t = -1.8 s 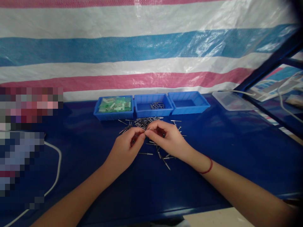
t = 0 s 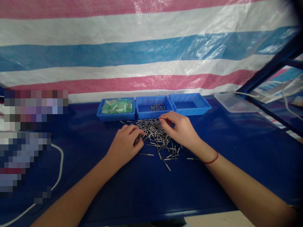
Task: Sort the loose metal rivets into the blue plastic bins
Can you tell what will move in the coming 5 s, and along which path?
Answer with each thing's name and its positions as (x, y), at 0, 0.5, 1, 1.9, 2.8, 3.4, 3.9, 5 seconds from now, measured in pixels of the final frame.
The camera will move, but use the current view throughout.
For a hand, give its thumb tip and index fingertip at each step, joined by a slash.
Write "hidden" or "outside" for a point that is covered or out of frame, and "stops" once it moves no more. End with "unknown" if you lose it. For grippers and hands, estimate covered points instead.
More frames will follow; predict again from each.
silver metal rivet: hidden hidden hidden hidden (150, 133) (147, 133) (159, 111) hidden
left hand: (139, 137)/(144, 135) (124, 133)/(125, 133) (129, 133)/(131, 133) (138, 132)/(139, 134) (150, 137)/(151, 139) (147, 136)/(145, 137) (146, 136)/(146, 126) (151, 130)/(154, 128)
right hand: (162, 121)/(159, 122) (158, 129)/(156, 132) (155, 132)/(153, 134) (154, 134)/(152, 136) (152, 133)/(151, 134) (153, 134)/(149, 134) (163, 116)/(160, 116) (180, 108)/(176, 113)

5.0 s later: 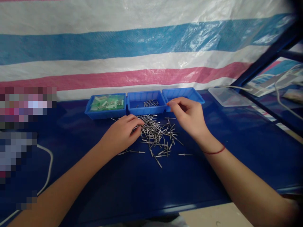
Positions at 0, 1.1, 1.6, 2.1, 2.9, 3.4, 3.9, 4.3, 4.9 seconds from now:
silver metal rivet: hidden hidden hidden (131, 122) (144, 126) (143, 127) (146, 129) (143, 95) hidden
left hand: (141, 128)/(145, 126) (133, 129)/(132, 131) (134, 128)/(132, 130) (130, 123)/(128, 124) (143, 129)/(143, 128) (141, 128)/(141, 127) (145, 131)/(146, 133) (141, 131)/(143, 123) (172, 151)/(168, 151)
right hand: (171, 103)/(168, 109) (162, 112)/(161, 117) (159, 116)/(158, 121) (152, 124)/(149, 126) (145, 130)/(142, 129) (147, 130)/(145, 128) (147, 129)/(150, 131) (144, 100)/(145, 95) (176, 105)/(173, 104)

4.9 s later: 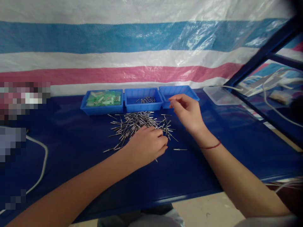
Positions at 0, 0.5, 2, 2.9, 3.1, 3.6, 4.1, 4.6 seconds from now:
silver metal rivet: hidden hidden (129, 123) (135, 94) hidden hidden hidden hidden
left hand: (167, 146)/(163, 146) (162, 144)/(158, 145) (131, 127)/(131, 129) (130, 131)/(132, 128) (130, 133)/(134, 131) (159, 131)/(160, 131) (165, 129)/(163, 128) (138, 127)/(137, 129)
right hand: (172, 101)/(169, 101) (165, 107)/(162, 107) (130, 126)/(128, 124) (139, 94)/(139, 96) (148, 95)/(148, 99) (165, 103)/(162, 106) (168, 101)/(165, 106) (141, 126)/(142, 125)

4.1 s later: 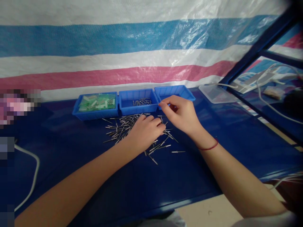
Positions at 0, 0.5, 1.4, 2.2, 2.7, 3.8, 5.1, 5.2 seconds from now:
left hand: (162, 131)/(159, 131) (133, 132)/(133, 134) (132, 135)/(131, 137) (131, 136)/(132, 140) (165, 122)/(166, 123) (133, 133)/(134, 131) (132, 138)/(132, 138) (132, 139)/(131, 138)
right hand: (163, 104)/(160, 109) (135, 131)/(137, 130) (136, 134)/(132, 136) (148, 100)/(145, 102) (171, 98)/(166, 101) (136, 139)/(137, 143) (137, 136)/(133, 136) (137, 137)/(133, 138)

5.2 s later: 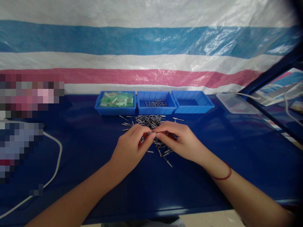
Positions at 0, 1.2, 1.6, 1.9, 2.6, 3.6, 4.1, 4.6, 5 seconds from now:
left hand: (153, 136)/(151, 136) (148, 136)/(149, 135) (151, 136)/(150, 136) (152, 136)/(150, 137) (151, 136)/(151, 136) (146, 132)/(144, 134) (145, 127)/(144, 129) (155, 133)/(156, 135) (156, 136)/(155, 138)
right hand: (158, 136)/(153, 135) (172, 114)/(168, 116) (166, 122)/(162, 125) (164, 125)/(160, 129) (162, 127)/(159, 130) (162, 128)/(159, 131) (159, 129)/(156, 131) (159, 130)/(156, 130) (155, 134)/(153, 133)

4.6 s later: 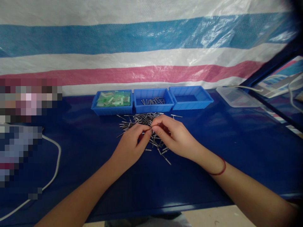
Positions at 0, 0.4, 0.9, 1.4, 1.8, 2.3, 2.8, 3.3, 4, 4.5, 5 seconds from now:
left hand: (151, 132)/(153, 133) (153, 135)/(152, 136) (149, 133)/(148, 133) (147, 132)/(147, 135) (154, 140)/(156, 139) (173, 143)/(171, 142) (169, 144)/(166, 143) (167, 136)/(164, 138) (147, 129)/(149, 130) (151, 133)/(151, 135) (144, 129)/(144, 127)
right hand: (154, 129)/(152, 129) (150, 132)/(149, 131) (154, 131)/(151, 131) (146, 98)/(147, 98) (170, 105)/(168, 109) (170, 107)/(166, 111) (169, 110)/(166, 115) (167, 112)/(165, 117) (151, 127)/(152, 128) (151, 131)/(146, 132) (151, 129)/(148, 128)

